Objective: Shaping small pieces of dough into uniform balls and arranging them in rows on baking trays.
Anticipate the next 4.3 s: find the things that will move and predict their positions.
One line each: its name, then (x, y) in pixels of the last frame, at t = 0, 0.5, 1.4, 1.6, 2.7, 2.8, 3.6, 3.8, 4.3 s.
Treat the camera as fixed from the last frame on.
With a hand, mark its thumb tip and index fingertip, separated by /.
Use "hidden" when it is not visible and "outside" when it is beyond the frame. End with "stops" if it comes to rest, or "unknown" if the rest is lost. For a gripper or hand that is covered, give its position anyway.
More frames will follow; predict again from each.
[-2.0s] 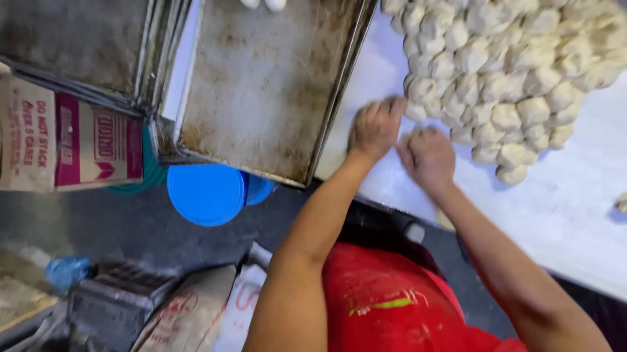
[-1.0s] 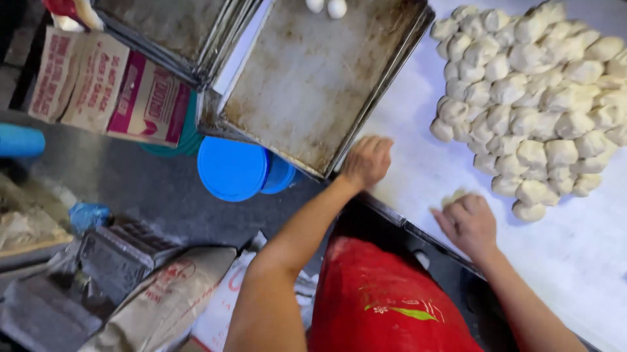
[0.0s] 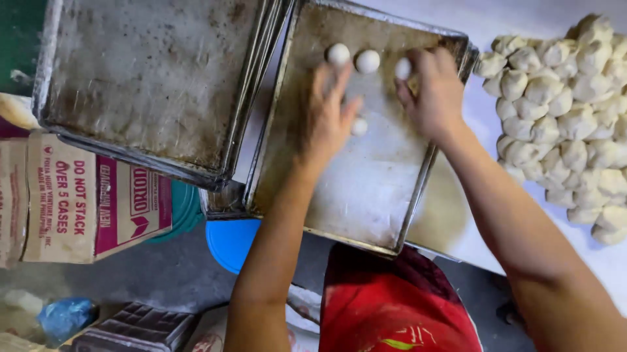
white dough ball: (359, 126) (359, 126) (355, 99) (350, 103) stops
white dough ball: hidden hidden (502, 227) (503, 226) (469, 207) (446, 211) hidden hidden hidden
white dough ball: hidden hidden hidden hidden (522, 255) (520, 229) hidden hidden hidden
left hand: (359, 101)/(349, 66) (329, 62)/(333, 45) (393, 130)/(379, 95) (460, 197)/(461, 181) (499, 221)/(487, 224) (484, 230)/(468, 229) (485, 213)/(485, 206) (507, 187)/(507, 178) (514, 201)/(508, 193)
right hand: (400, 83)/(409, 57) (388, 86)/(407, 67) (482, 230)/(489, 225) (509, 228)/(512, 225) (509, 256)/(519, 257) (502, 233)/(515, 237) (538, 251)/(545, 255) (527, 215)/(534, 220) (528, 224)/(538, 232)

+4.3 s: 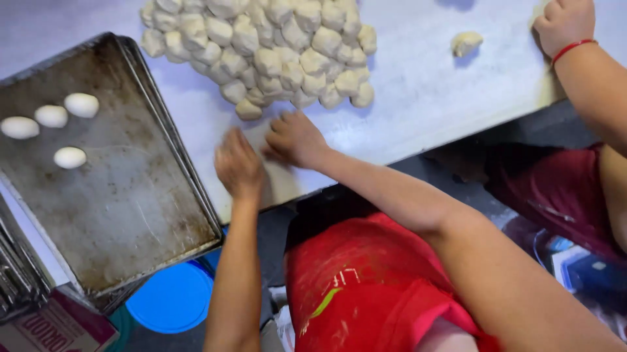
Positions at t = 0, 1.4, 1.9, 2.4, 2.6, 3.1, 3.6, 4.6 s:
white dough ball: hidden hidden hidden hidden (235, 176) (34, 166) (38, 172) (38, 172)
white dough ball: hidden (310, 145) (281, 130) (274, 130) (307, 159) (129, 174) (104, 139) (108, 146)
left hand: (240, 135)/(238, 131) (235, 183)/(233, 177) (234, 145)/(235, 139) (225, 133)/(225, 129) (259, 177)/(253, 161) (40, 171)/(4, 162) (68, 167)/(32, 159) (66, 208)/(42, 197)
right hand: (260, 146)/(278, 143) (300, 170)/(317, 162) (266, 150)/(289, 147) (265, 149)/(274, 146) (305, 175)/(291, 169) (115, 193)/(90, 177) (92, 158)/(71, 138) (272, 117)/(273, 119)

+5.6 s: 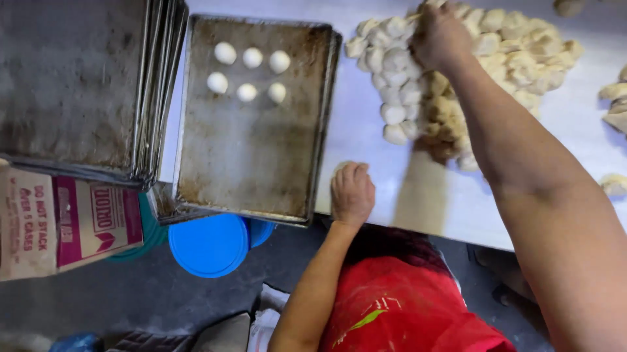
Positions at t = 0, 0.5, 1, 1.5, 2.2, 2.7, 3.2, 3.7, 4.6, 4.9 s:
white dough ball: (346, 169) (348, 174) (338, 184) hidden hidden hidden hidden hidden (324, 196) (206, 165)
white dough ball: (429, 12) (422, 201) (433, 212) (428, 190) (417, 195) (431, 198) (431, 188) (428, 194) (421, 206) (262, 188)
left hand: (367, 176)/(366, 165) (347, 177)/(350, 166) (363, 192)/(367, 187) (362, 167)/(365, 159) (376, 183)/(378, 175) (365, 187)/(367, 182) (357, 162)/(360, 155) (379, 143)/(378, 140) (342, 211)/(346, 188) (211, 167)/(192, 159)
right hand: (410, 40)/(427, 16) (401, 203)/(418, 200) (417, 223)/(432, 226) (415, 198)/(430, 203) (402, 204)/(416, 208) (418, 211)/(434, 215) (415, 195)/(432, 203) (398, 174)/(414, 176) (426, 222)/(418, 199) (262, 196)/(247, 180)

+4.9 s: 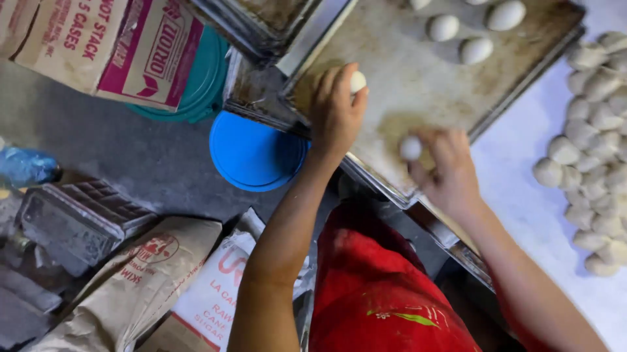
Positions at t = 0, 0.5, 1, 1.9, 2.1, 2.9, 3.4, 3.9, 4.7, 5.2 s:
white dough ball: (356, 82) (349, 86) (352, 94) stops
white dough ball: (410, 149) (374, 65) stops
white dough ball: hidden hidden (577, 220) (500, 195) (494, 182) (463, 207) hidden hidden (464, 194) hidden
white dough ball: hidden hidden hidden outside outside (536, 269) (555, 262) (545, 241) (550, 263) (559, 240)
left hand: (364, 89)/(356, 66) (353, 99)/(350, 70) (522, 213)/(536, 196) (529, 210)/(531, 203) (516, 200)/(528, 186) (494, 228)/(499, 225) (503, 211)/(503, 203) (492, 193)/(503, 184) (501, 210)/(499, 201) (520, 187)/(529, 181)
right hand: (413, 159)/(414, 133) (411, 119)/(421, 89) (595, 225)/(601, 228) outside outside (516, 270)/(524, 278) (533, 264)/(542, 272) (525, 240)/(533, 249) (528, 268)/(541, 277) (535, 239)/(546, 253)

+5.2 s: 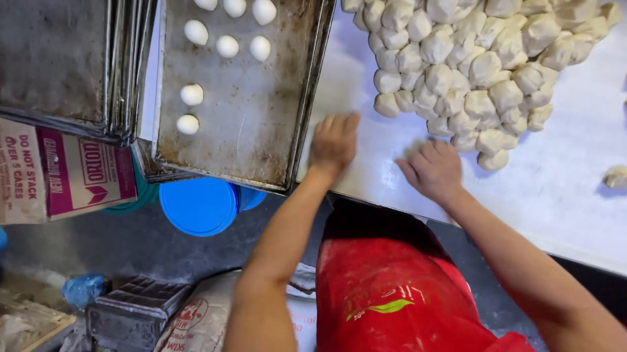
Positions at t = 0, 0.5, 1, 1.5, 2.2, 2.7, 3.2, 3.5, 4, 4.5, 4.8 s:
white dough ball: hidden hidden hidden (267, 145) (222, 130) stops
white dough ball: (418, 150) (399, 131) (394, 144) (371, 183) (224, 100) stops
white dough ball: hidden hidden hidden hidden hidden (409, 169) (378, 143) (378, 136) (377, 158) (333, 156) (331, 163)
white dough ball: hidden hidden hidden hidden hidden hidden hidden (551, 31) (395, 172) (397, 155) (402, 165)
left hand: (354, 124)/(357, 115) (368, 100)/(369, 93) (369, 108)/(373, 101) (265, 153)/(247, 138) (219, 134)/(196, 126) (361, 158)/(356, 137) (395, 144)/(393, 137) (394, 143)/(391, 134) (392, 155)/(396, 149) (360, 157)/(355, 157) (357, 132)/(357, 127)
right hand: (398, 160)/(418, 167) (379, 140)/(400, 149) (388, 146)/(396, 153) (368, 195)/(371, 170) (228, 111)/(216, 89) (397, 176)/(405, 177) (546, 63)/(562, 68) (542, 36)/(560, 14) (373, 172)/(392, 150) (376, 164)/(391, 166) (388, 154)/(404, 161)

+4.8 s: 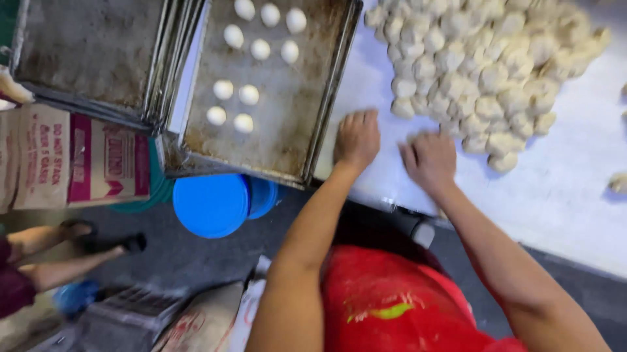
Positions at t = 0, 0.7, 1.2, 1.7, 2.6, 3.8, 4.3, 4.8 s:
white dough ball: (349, 147) (343, 160) (344, 154) (343, 150) (343, 144) (350, 135) (357, 144) (364, 152)
white dough ball: (416, 155) (429, 177) (439, 173) (438, 171) (435, 165) (435, 163) (444, 170) (421, 181)
left hand: (374, 121)/(375, 116) (364, 162)/(365, 157) (361, 156)/(364, 151) (360, 149)/(363, 145) (364, 142)/(366, 136) (369, 138)/(372, 128) (365, 140)/(367, 135) (393, 163)/(396, 142)
right hand: (403, 145)/(417, 152) (412, 189)/(425, 192) (420, 184)/(432, 189) (418, 181)/(431, 185) (419, 177)/(434, 182) (415, 178)/(432, 181) (426, 186)/(444, 188) (415, 193)/(416, 183)

